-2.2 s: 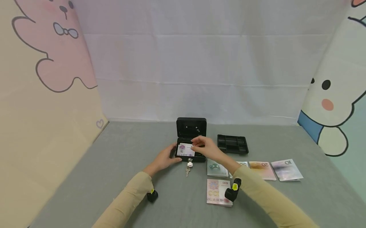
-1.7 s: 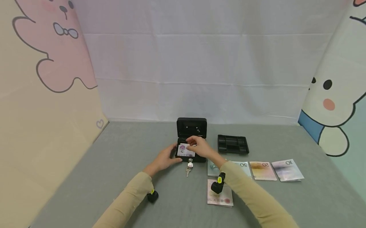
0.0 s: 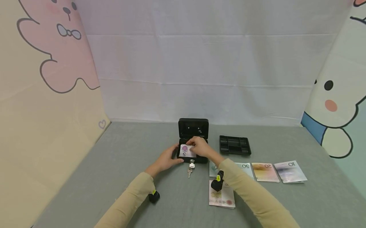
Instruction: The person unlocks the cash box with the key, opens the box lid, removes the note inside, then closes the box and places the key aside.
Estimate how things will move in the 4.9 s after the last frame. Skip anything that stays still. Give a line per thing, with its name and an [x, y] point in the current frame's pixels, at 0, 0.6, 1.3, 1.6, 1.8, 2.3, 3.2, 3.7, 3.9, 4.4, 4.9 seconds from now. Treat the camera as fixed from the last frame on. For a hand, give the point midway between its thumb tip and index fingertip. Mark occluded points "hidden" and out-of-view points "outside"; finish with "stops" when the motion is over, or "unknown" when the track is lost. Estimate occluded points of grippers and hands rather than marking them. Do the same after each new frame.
purple 5-yuan banknote: [188, 151] [190, 149] [202, 147] [212, 153] [219, 158] [236, 172] [250, 191] [250, 195] [250, 195] [249, 197] [244, 201]
right hand: [187, 147] [189, 142] [200, 139] [210, 145] [218, 150] [233, 162] [245, 180] [245, 184] [245, 185] [243, 186] [244, 182]

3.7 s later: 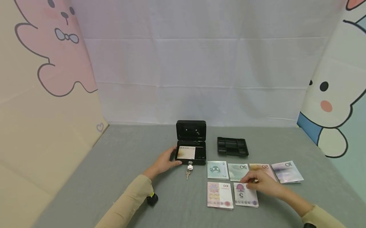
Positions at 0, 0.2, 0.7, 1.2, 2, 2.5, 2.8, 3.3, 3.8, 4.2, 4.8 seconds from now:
purple 5-yuan banknote: [246, 194] [245, 194] [244, 196] [238, 200] stops
right hand: [243, 185] [242, 185] [241, 187] [242, 182] [211, 157] [193, 149] [188, 149] [185, 151] [186, 153] [185, 153] [186, 149]

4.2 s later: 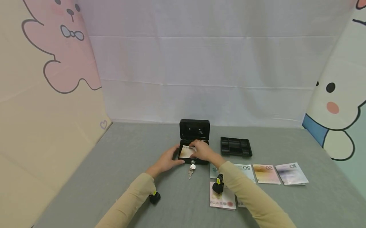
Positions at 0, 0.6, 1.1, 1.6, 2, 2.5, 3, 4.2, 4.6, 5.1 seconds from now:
yellow 1-yuan banknote: [188, 152] [188, 151] [190, 151] [195, 147] [205, 148] [228, 159] [249, 173] [277, 196] [276, 199] [276, 200]
right hand: [188, 152] [189, 148] [190, 144] [195, 138] [204, 140] [227, 149] [247, 163] [272, 185] [271, 188] [271, 189]

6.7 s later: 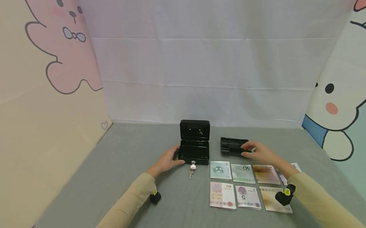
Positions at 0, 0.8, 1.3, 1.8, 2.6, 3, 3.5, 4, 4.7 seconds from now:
black coin tray: [235, 147] [235, 147] [235, 147] [233, 146] [222, 145] [207, 145] [195, 148] [193, 149] [193, 151]
right hand: [240, 152] [235, 148] [235, 149] [234, 148] [222, 147] [208, 147] [195, 147] [193, 149] [193, 151]

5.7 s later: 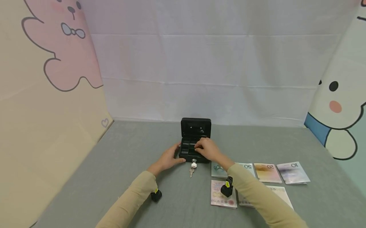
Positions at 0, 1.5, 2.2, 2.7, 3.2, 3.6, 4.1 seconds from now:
black cash box: [196, 141] [195, 140] [195, 145] [195, 147] stops
left hand: [182, 150] [184, 130] [182, 138] [182, 144] [181, 150] stops
right hand: [194, 149] [208, 129] [207, 138] [207, 146] [207, 152] [207, 152] [206, 162]

